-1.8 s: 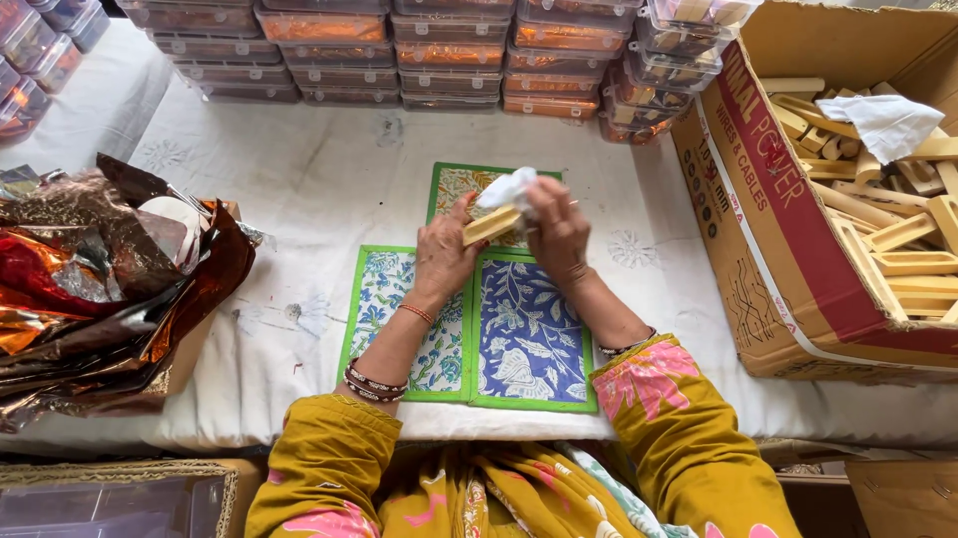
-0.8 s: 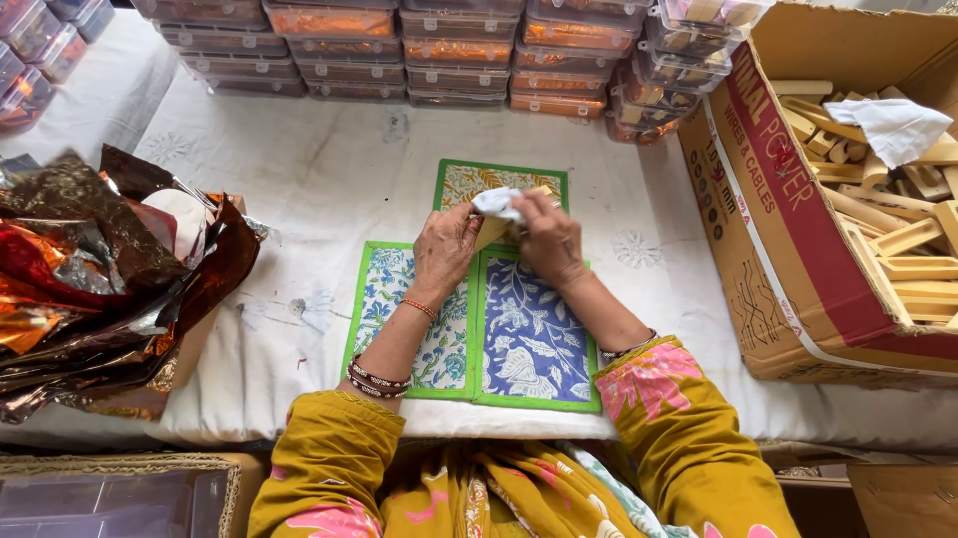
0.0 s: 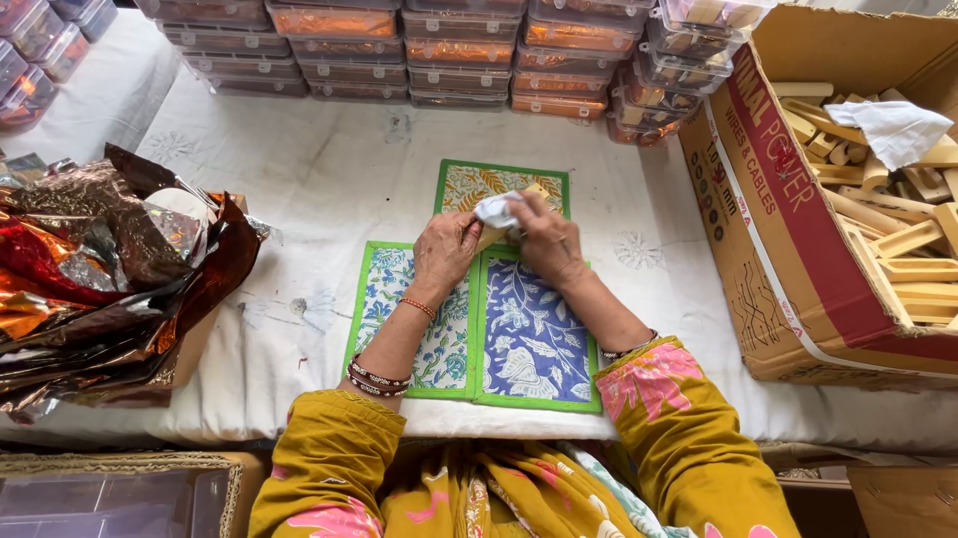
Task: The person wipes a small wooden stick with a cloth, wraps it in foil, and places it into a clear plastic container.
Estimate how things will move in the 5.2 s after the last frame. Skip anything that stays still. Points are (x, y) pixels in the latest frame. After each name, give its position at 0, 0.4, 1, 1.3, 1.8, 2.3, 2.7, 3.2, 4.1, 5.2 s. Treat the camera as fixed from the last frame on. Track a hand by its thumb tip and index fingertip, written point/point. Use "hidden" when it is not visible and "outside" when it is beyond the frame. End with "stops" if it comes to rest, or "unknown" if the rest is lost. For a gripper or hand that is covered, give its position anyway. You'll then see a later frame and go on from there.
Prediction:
small white wiping cloth: (497, 211) (545, 176) (547, 184) (481, 220) (552, 174) (525, 190) (529, 192) (501, 205) (473, 223) (536, 186)
grooved wooden stick: (507, 215) (504, 214) (507, 213) (511, 197) (504, 205) (496, 211) (495, 217) (489, 220) (515, 204) (498, 216)
left hand: (481, 227)/(476, 224) (494, 246)/(477, 221) (493, 237)/(477, 222) (490, 232)/(473, 226) (490, 228)/(479, 222) (480, 229)/(483, 206) (489, 239)/(473, 219) (487, 238)/(471, 219) (480, 233)/(476, 192) (488, 237)/(475, 214)
right hand: (520, 224)/(510, 202) (556, 193)/(555, 171) (570, 206)/(561, 177) (503, 227)/(499, 204) (568, 190)/(566, 164) (546, 204)/(536, 183) (558, 213)/(542, 181) (521, 220)/(514, 200) (501, 239)/(479, 214) (563, 211)/(550, 178)

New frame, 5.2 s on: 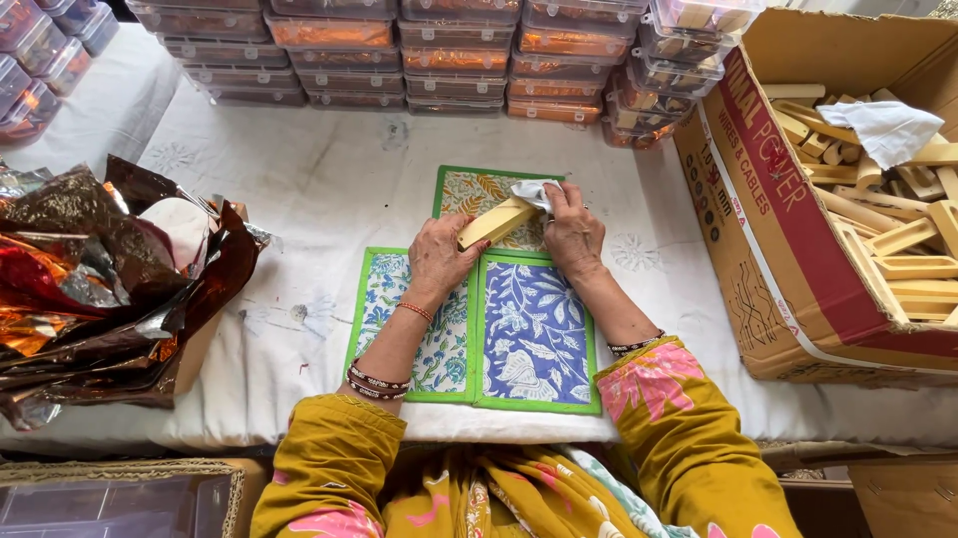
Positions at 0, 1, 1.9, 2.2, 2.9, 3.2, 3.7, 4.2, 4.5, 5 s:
small white wiping cloth: (533, 191) (483, 223) (503, 205) (582, 162) stops
grooved wooden stick: (495, 221) (516, 211) (488, 224) (505, 216) (463, 188) (459, 185) (474, 217) (488, 224) stops
matching wooden stick: (501, 227) (520, 215) (493, 232) (510, 222) (490, 230) (510, 192) (487, 204) (488, 217) stops
left hand: (486, 242)/(473, 220) (480, 227)/(471, 231) (486, 237)/(476, 226) (487, 237)/(477, 226) (446, 207)/(438, 203) (426, 200)/(429, 199) (438, 199)/(457, 194) (449, 200)/(464, 210) (477, 226)/(465, 200) (461, 212)/(464, 199)
right hand: (560, 215)/(547, 183) (510, 234)/(499, 211) (524, 218)/(517, 197) (585, 201)/(597, 163) (517, 234)/(510, 203) (537, 209)/(541, 178) (526, 215)/(519, 186) (512, 238)/(507, 208) (511, 244)/(504, 202) (516, 223)/(515, 190)

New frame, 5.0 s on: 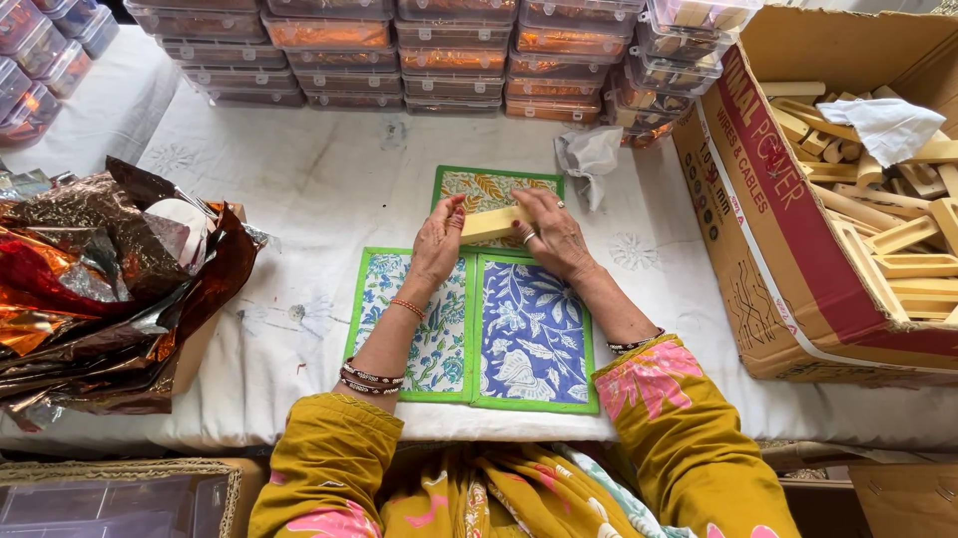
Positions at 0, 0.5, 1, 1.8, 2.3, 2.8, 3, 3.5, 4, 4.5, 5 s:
red and silver foil sheet: (27, 266) (27, 266) (27, 266) (27, 266) (27, 266) (27, 266) (27, 266) (27, 266) (27, 266) (27, 266) (24, 314)
left hand: (462, 211)/(465, 198) (477, 238)/(479, 201) (483, 241)/(480, 207) (456, 211)/(456, 195) (165, 241)/(122, 226) (96, 313)/(41, 284) (92, 264)/(42, 238) (226, 194)/(202, 200) (74, 296)/(26, 263) (30, 265)/outside (23, 304)/(44, 275)

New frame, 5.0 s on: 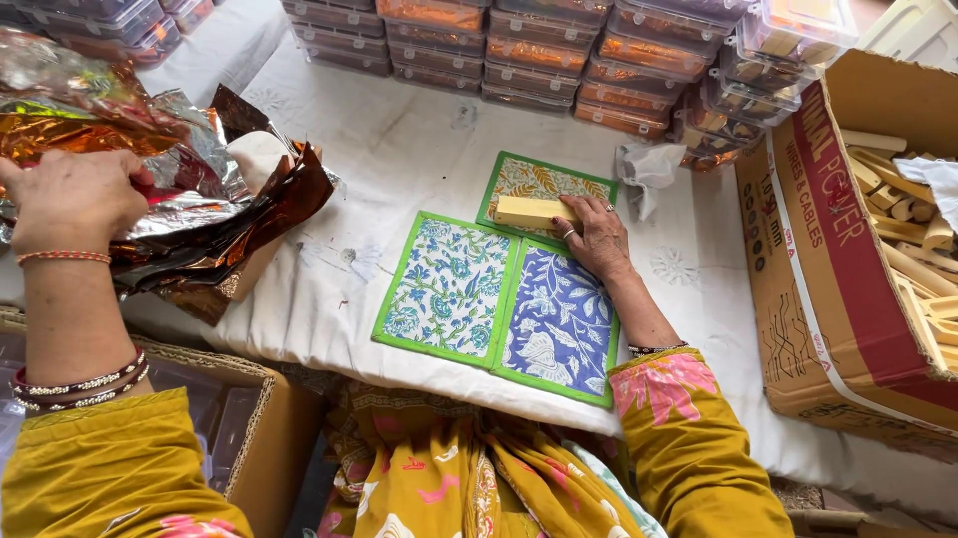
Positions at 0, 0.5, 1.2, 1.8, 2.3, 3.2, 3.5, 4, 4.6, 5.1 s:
grooved wooden stick: (533, 218) (533, 218) (534, 218) (532, 221) (547, 223) (548, 224) (548, 224) (538, 215) (569, 198) (571, 199)
matching wooden stick: (533, 206) (533, 206) (534, 207) (533, 211) (548, 213) (550, 212) (551, 211) (540, 205) (575, 190) (576, 189)
red and silver foil sheet: (156, 185) (212, 151) (380, 187) (464, 158) (467, 182) (529, 202) (554, 179) (454, 124) (521, 198) (496, 189)
left hand: (120, 204)/(141, 183) (134, 155)/(121, 150) (447, 208)/(468, 189) (505, 185)/(516, 166) (513, 211)/(516, 194) (526, 219)/(528, 192) (510, 191)/(508, 185) (470, 172)/(465, 176) (511, 204)/(525, 202) (491, 194)/(505, 197)
right hand: (555, 220)/(563, 196) (554, 221)/(564, 197) (555, 221)/(564, 196) (558, 223)/(565, 199) (557, 231)/(569, 200) (590, 204)/(590, 201) (596, 198)/(617, 177) (557, 235)/(568, 203) (579, 219)/(600, 196) (575, 219)/(596, 183)

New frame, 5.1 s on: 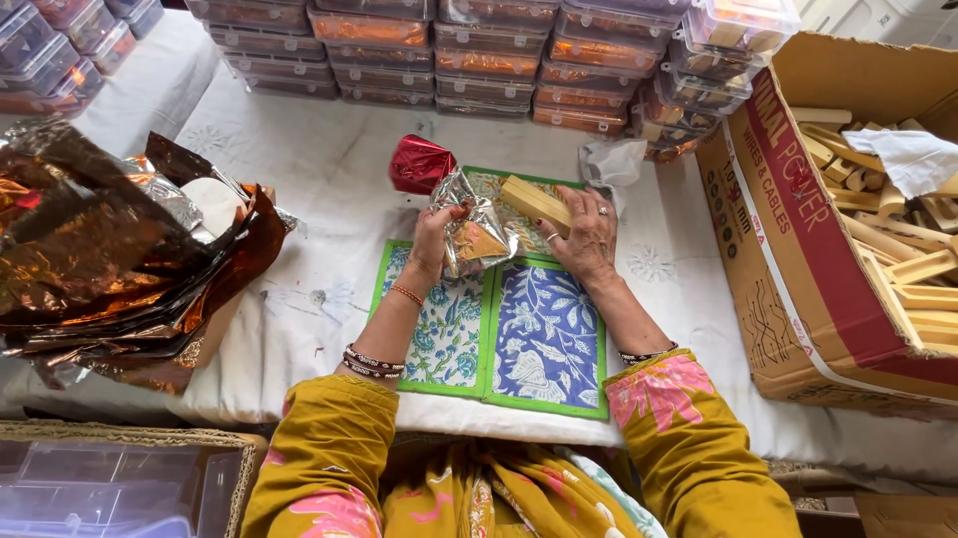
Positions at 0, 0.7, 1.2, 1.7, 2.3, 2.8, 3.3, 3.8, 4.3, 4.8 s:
grooved wooden stick: (536, 208) hidden hidden (543, 202) (511, 213) (515, 203) (542, 199) (554, 176) (516, 206) (510, 224)
matching wooden stick: (540, 197) hidden hidden (547, 194) (514, 204) (520, 195) (548, 192) (562, 170) (520, 198) (513, 212)
red and silver foil sheet: (458, 209) (501, 215) (495, 206) (489, 203) (492, 192) (490, 199) (491, 213) (504, 199) (493, 187) (484, 174)
left hand: (455, 210)/(469, 212) (468, 218)/(473, 216) (484, 231)/(485, 203) (500, 260)/(497, 231) (503, 255)/(509, 234) (519, 270)/(524, 253) (518, 267)/(515, 229) (535, 258)/(533, 221) (458, 183)/(467, 172) (471, 187)/(472, 176)
right hand: (543, 227)/(559, 189) (558, 214)/(548, 196) (534, 237)/(528, 220) (560, 221)/(573, 188) (530, 234)/(543, 204) (531, 225)/(543, 196) (554, 221)/(569, 195) (563, 203)/(583, 177) (532, 228)/(540, 192) (531, 239)/(534, 205)

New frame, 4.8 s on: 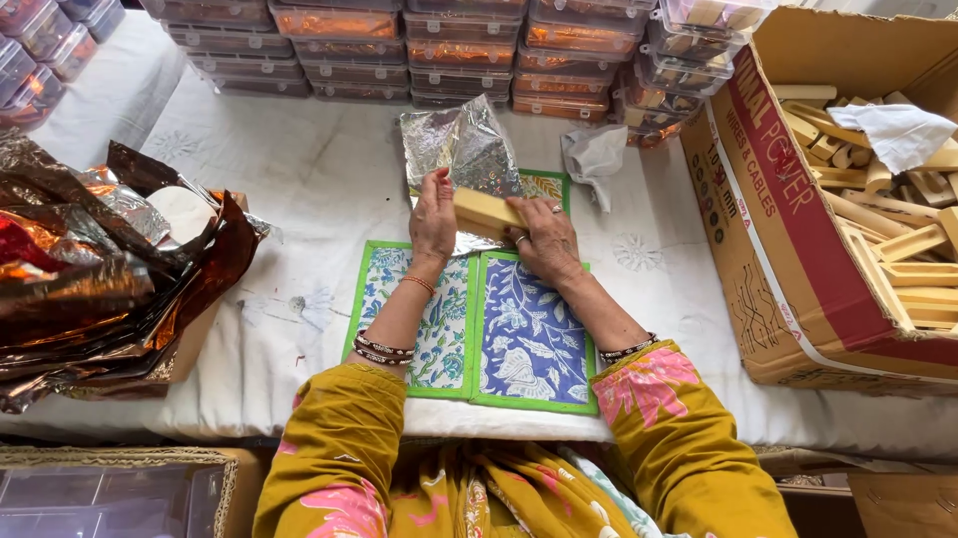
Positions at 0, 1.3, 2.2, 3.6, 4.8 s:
grooved wooden stick: (486, 218) (518, 169) (513, 189) (438, 243) (473, 217)
matching wooden stick: (489, 206) (526, 161) (519, 181) (438, 234) (476, 208)
red and silver foil sheet: (460, 169) (481, 167) (470, 183) (453, 198) (441, 188)
left hand: (447, 182)/(448, 171) (505, 232)/(515, 200) (506, 243)/(506, 207) (501, 264)/(500, 235) (458, 183)/(453, 173)
right hand: (510, 232)/(511, 198) (527, 197)/(551, 167) (528, 206)/(538, 185) (470, 253)/(461, 225) (491, 235)/(493, 205)

